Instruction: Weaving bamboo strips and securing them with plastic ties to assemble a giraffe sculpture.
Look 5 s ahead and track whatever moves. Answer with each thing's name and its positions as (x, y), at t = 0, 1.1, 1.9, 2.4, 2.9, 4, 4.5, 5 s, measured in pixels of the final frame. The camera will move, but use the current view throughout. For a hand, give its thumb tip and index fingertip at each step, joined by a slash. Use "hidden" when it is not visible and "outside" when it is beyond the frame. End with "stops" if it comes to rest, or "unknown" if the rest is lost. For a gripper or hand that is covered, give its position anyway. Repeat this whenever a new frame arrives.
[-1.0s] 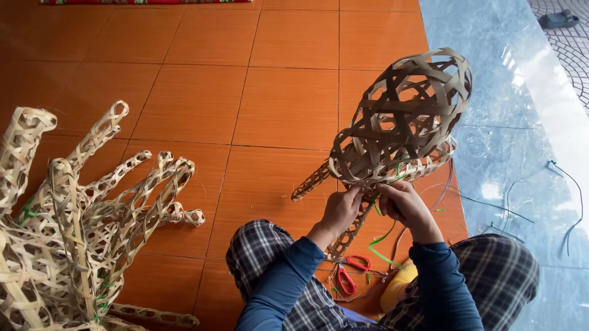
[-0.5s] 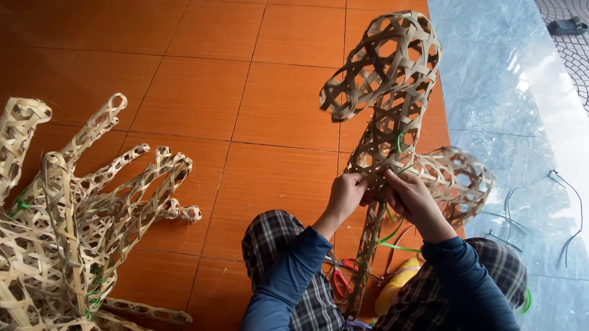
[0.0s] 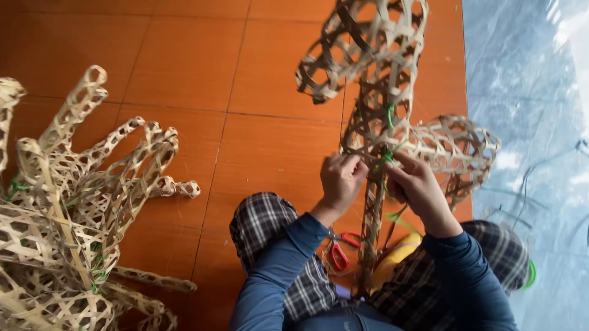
woven bamboo giraffe sculpture: (387, 110) (400, 108) (408, 102) (412, 103) (419, 103) (413, 127) (412, 117) (409, 113)
long green plastic tie: (390, 198) (377, 161) (368, 169) (341, 170) (321, 191) (320, 185) (381, 189) (420, 156)
left hand: (358, 158)/(360, 161) (359, 155)/(359, 159) (373, 159)/(374, 159) (378, 163)/(370, 164) (370, 152)/(369, 158) (376, 175)/(368, 186) (378, 171)/(379, 169) (373, 166)/(377, 164)
right hand: (388, 162)/(388, 162) (381, 159)/(387, 162) (384, 164)/(374, 159) (378, 165)/(376, 163) (381, 157)/(382, 152) (394, 183)/(381, 169) (373, 186)/(378, 189) (385, 168)/(375, 162)

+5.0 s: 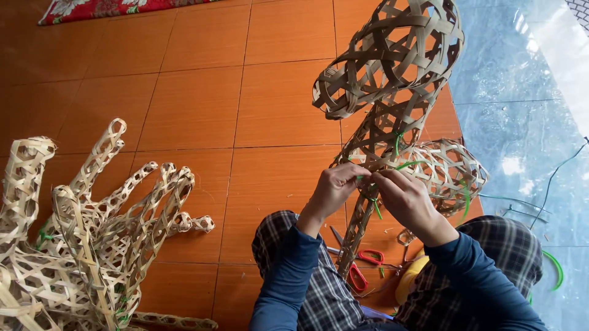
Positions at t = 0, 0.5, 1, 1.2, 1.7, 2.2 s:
woven bamboo giraffe sculpture: (394, 127) (397, 119) (401, 123) (399, 122) (392, 124) (375, 126)
long green plastic tie: (410, 165) (386, 140) (430, 182) (439, 187) (422, 143) (347, 187)
left hand: (368, 178)/(372, 176) (370, 173)/(371, 154) (372, 171)/(369, 164) (364, 169)/(365, 164) (359, 171)/(358, 175) (351, 200)/(352, 194)
right hand: (379, 179)/(369, 174) (374, 175)/(370, 169) (374, 166)/(368, 167) (374, 169)/(368, 164) (389, 155)/(396, 157) (344, 211)/(345, 215)

